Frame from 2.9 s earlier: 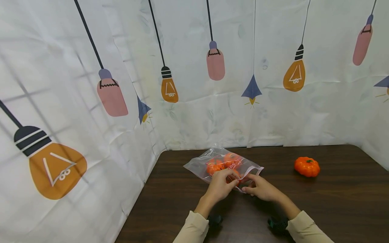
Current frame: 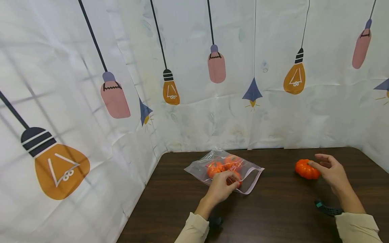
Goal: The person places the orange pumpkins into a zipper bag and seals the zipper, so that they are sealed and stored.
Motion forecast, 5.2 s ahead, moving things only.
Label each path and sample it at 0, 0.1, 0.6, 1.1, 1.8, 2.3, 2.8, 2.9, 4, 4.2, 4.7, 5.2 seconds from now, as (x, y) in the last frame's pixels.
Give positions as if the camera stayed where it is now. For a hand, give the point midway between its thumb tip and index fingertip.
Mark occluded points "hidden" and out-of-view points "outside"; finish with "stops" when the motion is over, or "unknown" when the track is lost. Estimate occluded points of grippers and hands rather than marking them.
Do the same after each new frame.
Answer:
small orange pumpkin: (308, 169) (308, 169) (307, 169) (306, 169) (305, 169) (299, 168) (286, 167) (284, 167) (259, 182) (256, 183) (254, 180) (252, 179)
right hand: (308, 159) (307, 159) (308, 163) (308, 167) (306, 167) (298, 166) (284, 166) (283, 166) (257, 180) (255, 182) (253, 180) (251, 179)

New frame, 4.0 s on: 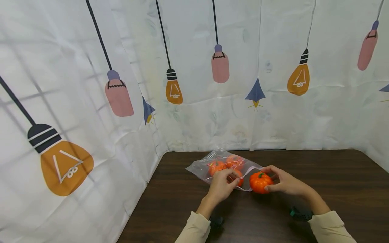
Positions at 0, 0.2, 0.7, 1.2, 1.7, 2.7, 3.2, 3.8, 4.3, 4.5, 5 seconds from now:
small orange pumpkin: (261, 183) (259, 183) (256, 181) (255, 179) (256, 177) (252, 174) (247, 171) (242, 169) stops
left hand: (235, 181) (235, 182) (236, 182) (236, 183) (237, 183) (237, 183) (237, 182) (239, 184) (241, 186) (242, 187) (247, 193)
right hand: (259, 181) (257, 182) (255, 181) (253, 179) (254, 177) (253, 176) (248, 176) (243, 180) (248, 177) (253, 171) (254, 172)

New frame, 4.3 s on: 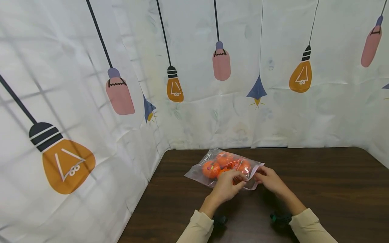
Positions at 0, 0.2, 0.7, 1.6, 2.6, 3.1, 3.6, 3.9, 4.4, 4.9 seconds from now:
left hand: (242, 184) (243, 185) (248, 191) (245, 198) (247, 194) stops
right hand: (250, 175) (254, 170) (256, 170) (258, 169) (260, 190) (255, 191) stops

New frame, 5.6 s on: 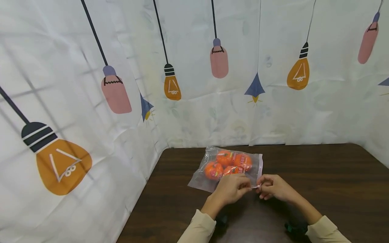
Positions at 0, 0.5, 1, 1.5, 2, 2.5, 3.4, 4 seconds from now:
clear plastic zipper bag: (227, 168) (229, 168) (231, 170) (233, 170) (234, 170) (237, 170) (244, 170) (248, 170)
small orange pumpkin: (243, 162) (244, 163) (246, 163) (248, 164) (250, 164) (255, 165) (263, 167) (268, 168)
left hand: (246, 191) (247, 197) (250, 202) stops
right hand: (253, 189) (255, 191) (257, 191) (259, 191) (261, 188) (265, 183) (273, 179) (280, 177)

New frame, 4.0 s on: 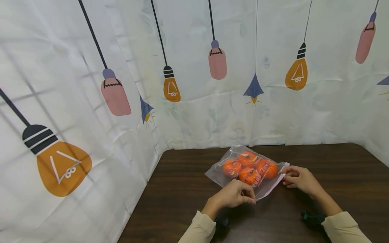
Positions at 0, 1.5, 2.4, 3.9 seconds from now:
left hand: (250, 206) (250, 206) (250, 206) (252, 198)
right hand: (279, 177) (289, 174) (290, 174) (275, 173)

